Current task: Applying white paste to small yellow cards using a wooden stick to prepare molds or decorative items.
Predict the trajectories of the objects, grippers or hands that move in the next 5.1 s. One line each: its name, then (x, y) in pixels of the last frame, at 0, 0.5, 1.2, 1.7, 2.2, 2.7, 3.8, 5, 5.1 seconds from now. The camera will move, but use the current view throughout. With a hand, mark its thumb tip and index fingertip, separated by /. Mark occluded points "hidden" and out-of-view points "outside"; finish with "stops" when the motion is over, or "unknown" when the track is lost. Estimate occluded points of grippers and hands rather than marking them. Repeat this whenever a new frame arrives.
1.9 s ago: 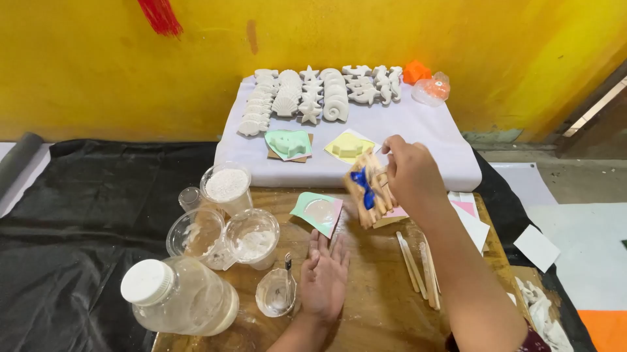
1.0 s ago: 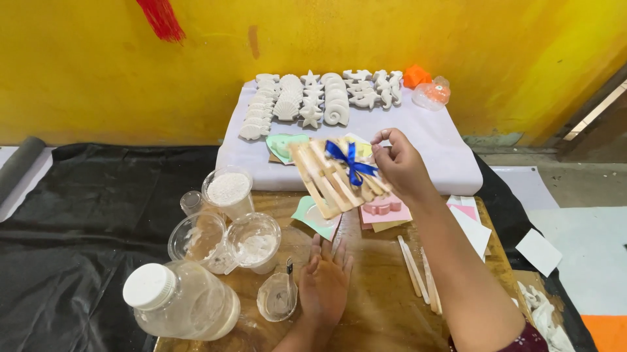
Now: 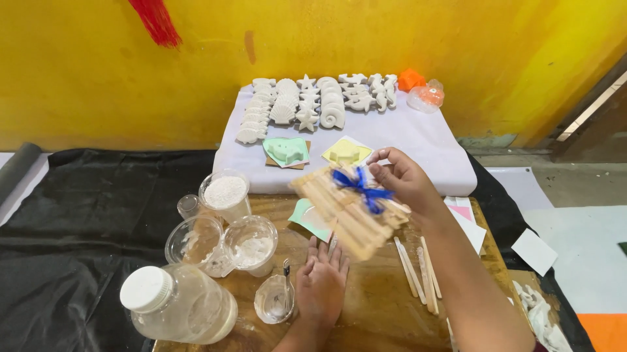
popsicle-stick fan with blue bow: (349, 206) (344, 198) (336, 199) (339, 202) (406, 145) (423, 170) stops
white square card: (349, 153) (349, 153) (349, 153) (349, 153) (349, 153) (349, 153) (343, 153) (338, 168) (341, 159)
left hand: (313, 261)/(314, 234) (312, 262)/(314, 236) (312, 262)/(313, 236) (313, 261)/(312, 238) (312, 262)/(315, 234) (311, 262)/(313, 236) (371, 290)/(373, 277) (353, 233)/(353, 217) (350, 234)/(353, 217)
right hand: (371, 167)/(369, 166) (372, 163)/(372, 164) (368, 164)/(369, 165) (376, 167)/(376, 167) (446, 153)/(436, 157) (430, 200)/(429, 203) (358, 168)/(359, 175) (358, 166)/(357, 170) (361, 155)/(364, 157)

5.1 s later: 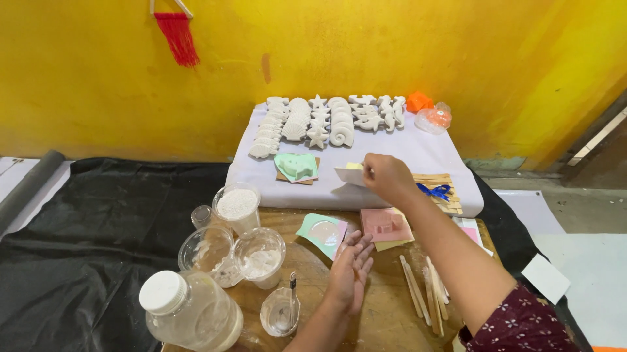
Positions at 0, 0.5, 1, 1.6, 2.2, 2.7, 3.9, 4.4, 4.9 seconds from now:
yellow mold with white paste: (354, 167) hidden hidden (358, 321) (345, 323) (352, 320) (347, 324) (348, 327) (340, 329)
white square card: (351, 177) (369, 270) (375, 339) outside (469, 259) (464, 247) (467, 241) stops
crumpled white tissue: (492, 350) (492, 350) (492, 350) (492, 350) (492, 350) (492, 350) (496, 343) (486, 328) (502, 345)
left hand: (358, 250)/(360, 233) (326, 263)/(364, 252) (334, 303)/(364, 301) (317, 301)/(362, 286) (340, 314)/(346, 295) (333, 314)/(351, 294) (329, 320)/(340, 296) (330, 324)/(344, 300) (322, 326)/(338, 304)
right hand: (369, 173)/(372, 176) (386, 243)/(394, 245) (390, 307)/(393, 311) outside (493, 245)/(488, 244) (468, 254)/(467, 250) (485, 327)/(478, 303) (482, 298)/(488, 285) (434, 318)/(437, 306)

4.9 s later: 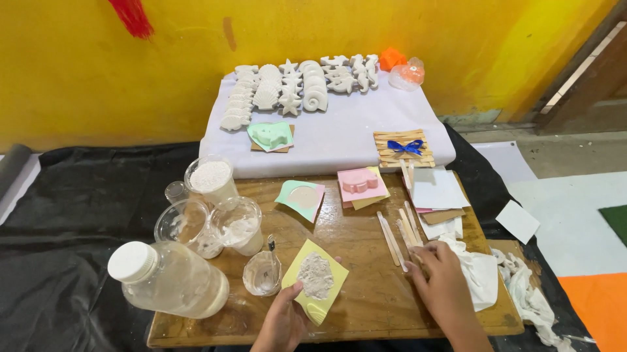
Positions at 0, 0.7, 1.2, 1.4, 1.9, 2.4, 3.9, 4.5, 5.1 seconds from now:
yellow mold with white paste: (315, 280) (331, 285) (334, 289) (335, 290) (339, 292) (340, 298) (351, 285) (347, 281) (342, 273)
left hand: (301, 281)/(317, 260) (299, 276)/(330, 266) (304, 277)/(323, 276) (303, 273)/(324, 271) (313, 268)/(340, 265) (318, 267)/(348, 270) (331, 278)/(328, 288) (325, 275)/(327, 272) (336, 298)/(335, 260)
right hand: (408, 264)/(411, 253) (367, 286)/(358, 279) (357, 285)/(362, 298) (359, 287)/(365, 297) (361, 284)/(357, 279) (359, 283)/(364, 291) (373, 270)/(366, 267) (373, 270)/(369, 265) (376, 274)/(360, 266)

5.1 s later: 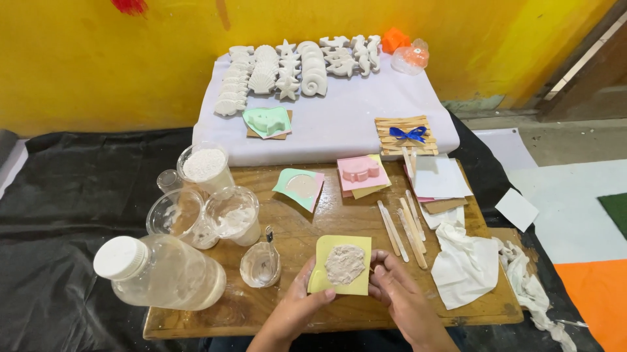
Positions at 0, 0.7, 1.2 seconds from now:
yellow mold with white paste: (342, 265) (320, 255) (319, 267)
left hand: (335, 292)/(334, 252) (331, 298)/(318, 257) (320, 293)/(321, 255)
right hand: (377, 266)/(360, 258) (415, 251)/(414, 251) (403, 253)/(401, 246)

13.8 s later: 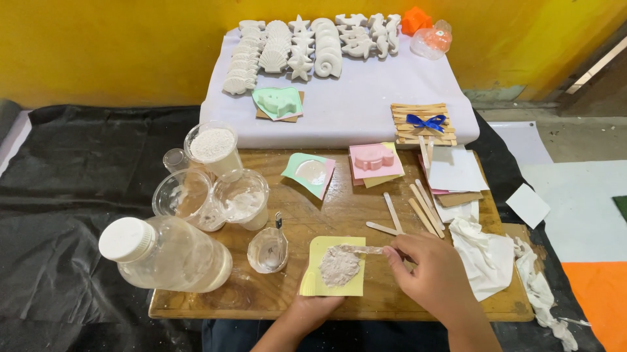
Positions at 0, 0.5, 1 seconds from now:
right hand: (387, 249)/(392, 263) (395, 246)/(402, 266) (371, 262)/(382, 286)

